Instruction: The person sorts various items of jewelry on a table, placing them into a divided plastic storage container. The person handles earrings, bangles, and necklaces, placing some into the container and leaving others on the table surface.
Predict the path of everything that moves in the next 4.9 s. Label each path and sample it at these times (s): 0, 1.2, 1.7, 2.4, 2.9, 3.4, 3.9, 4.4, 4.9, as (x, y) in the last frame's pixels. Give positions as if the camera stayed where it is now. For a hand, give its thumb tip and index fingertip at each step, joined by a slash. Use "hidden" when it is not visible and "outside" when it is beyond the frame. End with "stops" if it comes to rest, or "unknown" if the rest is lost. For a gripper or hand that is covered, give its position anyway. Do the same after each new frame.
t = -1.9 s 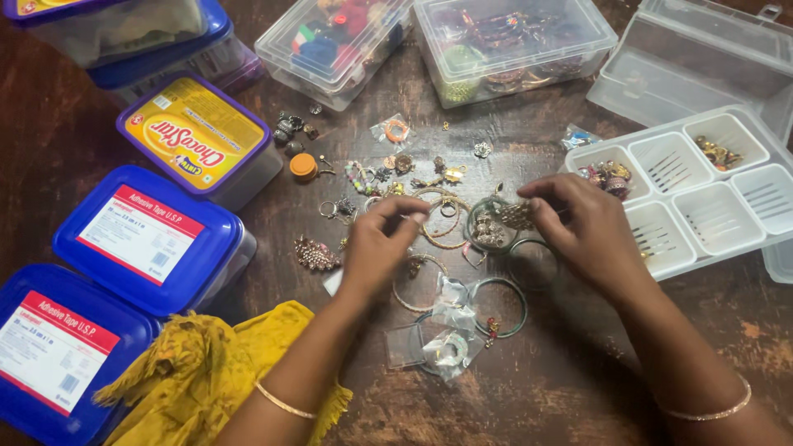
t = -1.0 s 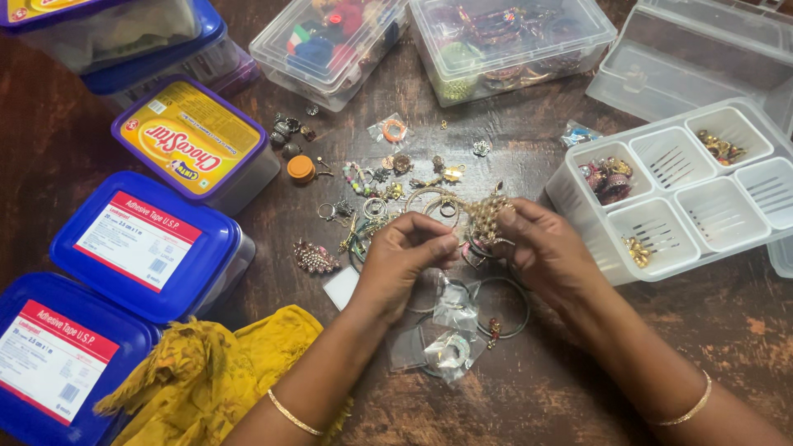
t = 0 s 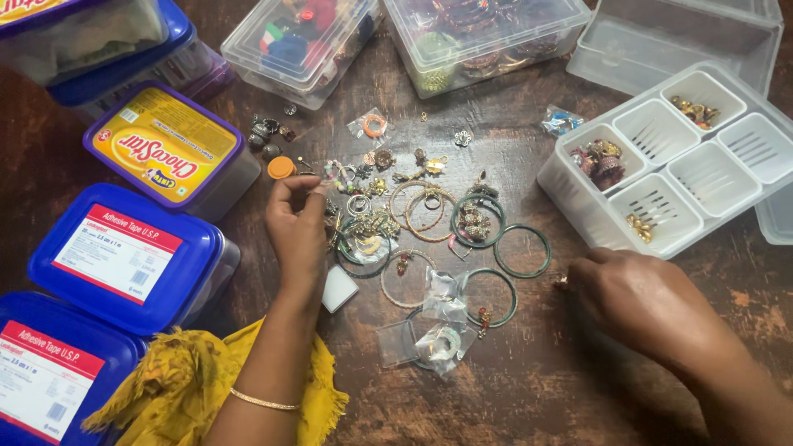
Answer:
gold beaded hair clip: (563, 284) (565, 325) stops
silver rhinestone necklace: (472, 223) (450, 150) (424, 218) (409, 234) (410, 194) (470, 244) (558, 266) (548, 274) (534, 284)
left hand: (322, 187)/(316, 184) (384, 211)/(378, 202) (408, 229)/(405, 222) (426, 249)/(419, 235) (372, 208)/(365, 197) (473, 263)/(471, 231) (539, 274)/(540, 271) (529, 280)/(538, 262) (518, 279)/(522, 277)
right hand: (591, 289)/(585, 281) (473, 148)/(478, 140) (453, 203)/(436, 197) (437, 213)/(442, 204) (461, 186)/(459, 177) (496, 235)/(486, 231) (602, 242)/(590, 232) (576, 250)/(569, 235) (549, 275)/(543, 258)

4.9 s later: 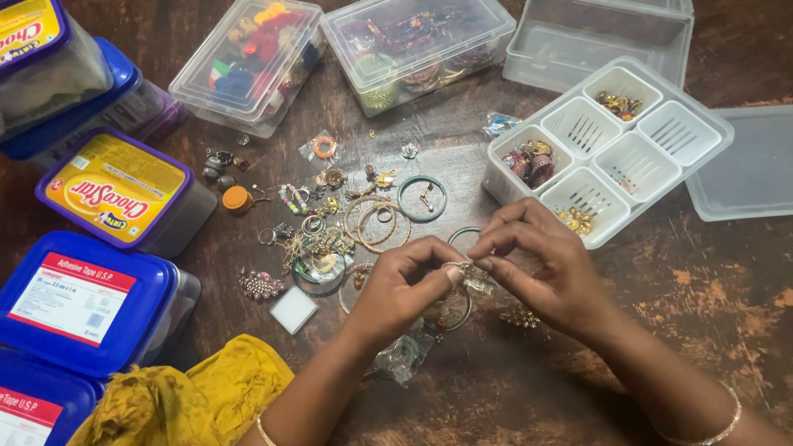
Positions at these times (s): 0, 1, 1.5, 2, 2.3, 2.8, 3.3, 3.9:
silver rhinestone necklace: (472, 278) (441, 271) (447, 276) (443, 269) (443, 269) (446, 270) (440, 274) (427, 288)
left hand: (457, 275)/(463, 273) (456, 278)/(455, 264) (461, 282)/(457, 265) (459, 272)/(459, 266) (459, 271)/(453, 263) (466, 278)/(464, 268) (450, 280)/(452, 262) (445, 281)/(447, 268)
right hand: (485, 268)/(479, 253) (480, 282)/(484, 270) (483, 269)/(498, 262) (470, 273)/(478, 262) (474, 275)/(486, 260) (475, 279)/(483, 261) (471, 289)/(474, 272) (458, 289)/(469, 272)

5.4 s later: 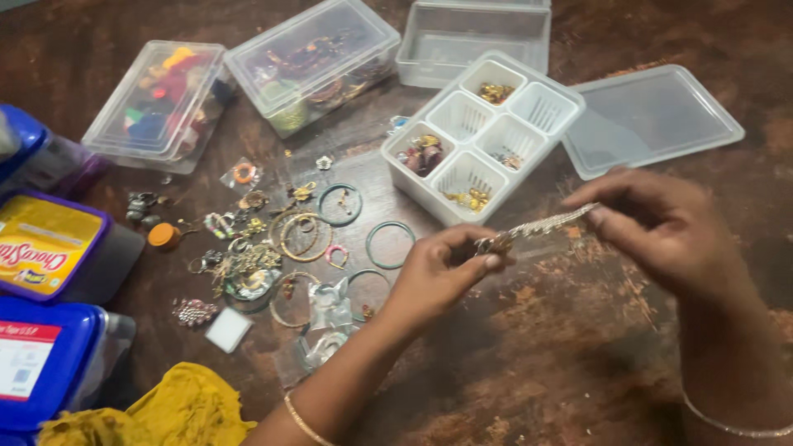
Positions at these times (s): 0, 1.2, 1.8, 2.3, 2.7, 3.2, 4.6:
silver rhinestone necklace: (540, 227) (539, 296) (604, 296) stops
left hand: (498, 259)/(502, 241) (474, 308)/(471, 271) (303, 348)/(303, 325) (289, 334)/(283, 317) (332, 340)/(318, 305) (322, 308)/(332, 309) (188, 225)/(191, 227)
right hand: (594, 221)/(579, 210) (530, 250)/(531, 239) (411, 324)/(386, 329) (381, 319)/(369, 309) (362, 317)/(355, 309) (367, 297)/(355, 309) (352, 287)/(350, 294)

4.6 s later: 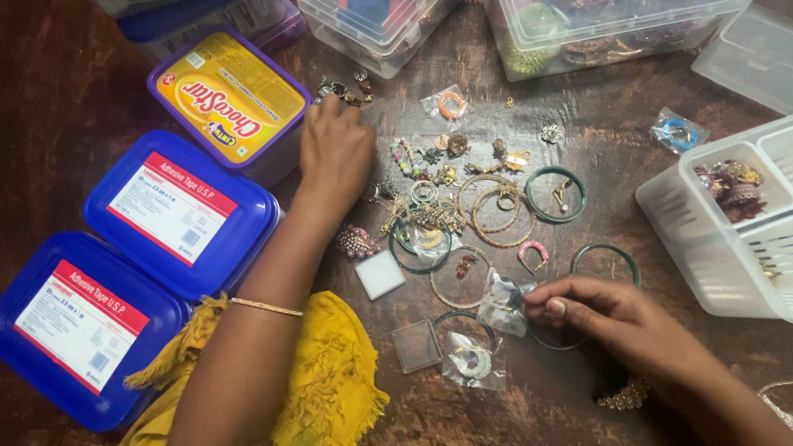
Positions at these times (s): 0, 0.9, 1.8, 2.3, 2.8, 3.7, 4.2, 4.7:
gold necklace with green stones: (428, 218) (428, 218) (428, 218) (428, 218) (428, 218) (422, 211) (466, 216) (451, 226)
silver spiral hoop earring: (424, 192) (421, 187) (434, 183) (414, 168) (407, 154) (393, 123) (387, 116) (382, 113)
small gold pendant earring: (446, 176) (466, 176) (489, 172) (438, 177) stops
plastic packet with yellow earrings: (429, 240) (429, 240) (429, 240) (429, 240) (429, 240) (429, 240) (478, 235) hidden
left hand: (363, 138)/(362, 140) (427, 173)/(424, 166) (437, 149)/(438, 153) (419, 140)/(426, 135) (470, 140)/(483, 119) (390, 82)/(388, 66) (376, 84)/(380, 64) (370, 84)/(374, 63)
right hand: (551, 308)/(532, 307) (474, 155)/(469, 156) (495, 143)/(489, 144) (478, 178)/(476, 171) (472, 151)/(489, 133) (469, 250)/(433, 243) (539, 198)/(540, 200) (460, 236)/(455, 208)

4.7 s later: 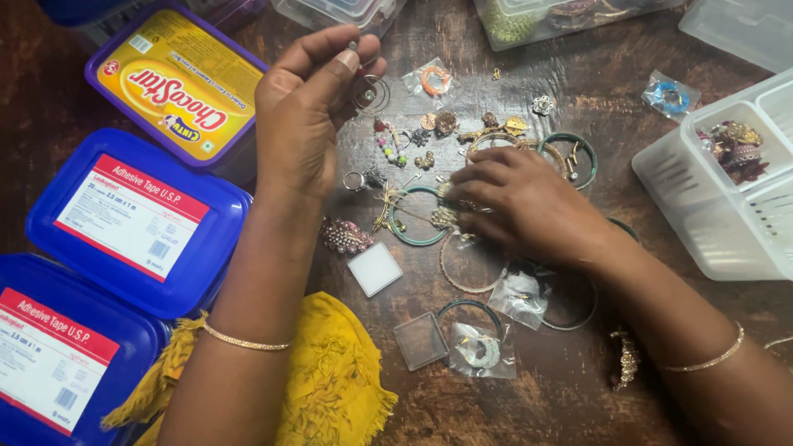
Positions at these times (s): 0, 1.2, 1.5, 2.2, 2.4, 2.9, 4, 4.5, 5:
gold necklace with green stones: (449, 214) (598, 105) (521, 126) (470, 90) (466, 80) (390, 33) outside outside outside
dark green bangle: hidden (560, 199) (529, 212) (499, 196) (497, 201) (492, 214) stops
left hand: (348, 58)/(350, 33) (445, 107)/(444, 102) (515, 162)/(512, 147) (464, 100)/(459, 100) (451, 89)/(446, 88) (372, 43)/(367, 40) outside outside (710, 327)/(697, 314)
right hand: (459, 224)/(450, 194) (604, 125)/(633, 104) (537, 154)/(552, 136) (524, 176)/(524, 165) (552, 162)/(542, 152) (573, 148)/(559, 151) outside/(786, 354) outside (738, 405)/(723, 379)

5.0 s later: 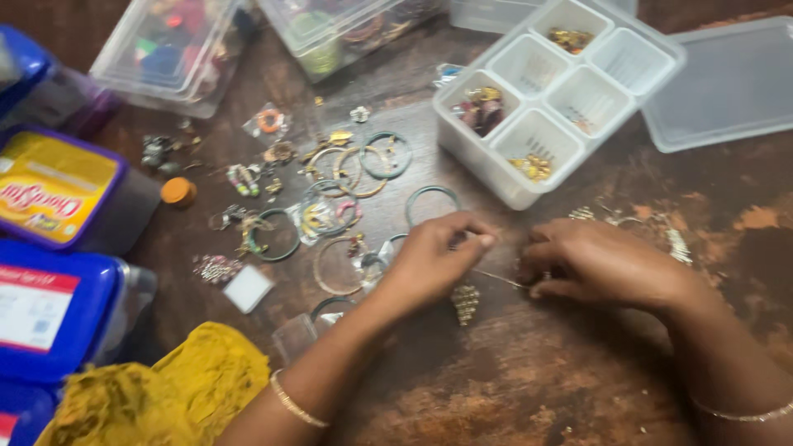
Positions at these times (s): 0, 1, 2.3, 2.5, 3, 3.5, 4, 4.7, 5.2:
dark silver dangling earring: (229, 216) hidden (244, 181) (243, 206) (238, 212) (243, 201) (241, 200) (242, 203) (246, 206)
left hand: (485, 240)/(487, 235) (176, 223)/(177, 205) (187, 208)/(191, 198) (221, 213)/(222, 202) (217, 219)/(217, 212) (205, 219)/(211, 199) (186, 218)/(189, 192) (186, 219)/(182, 206) (171, 225)/(189, 193)
right hand: (537, 296)/(525, 280) (224, 228)/(220, 219) (239, 174)/(243, 168) (238, 190)/(244, 186) (230, 198)/(234, 189) (240, 179)/(236, 167) (230, 181)/(229, 174) (237, 180)/(242, 180) (241, 172)/(248, 178)

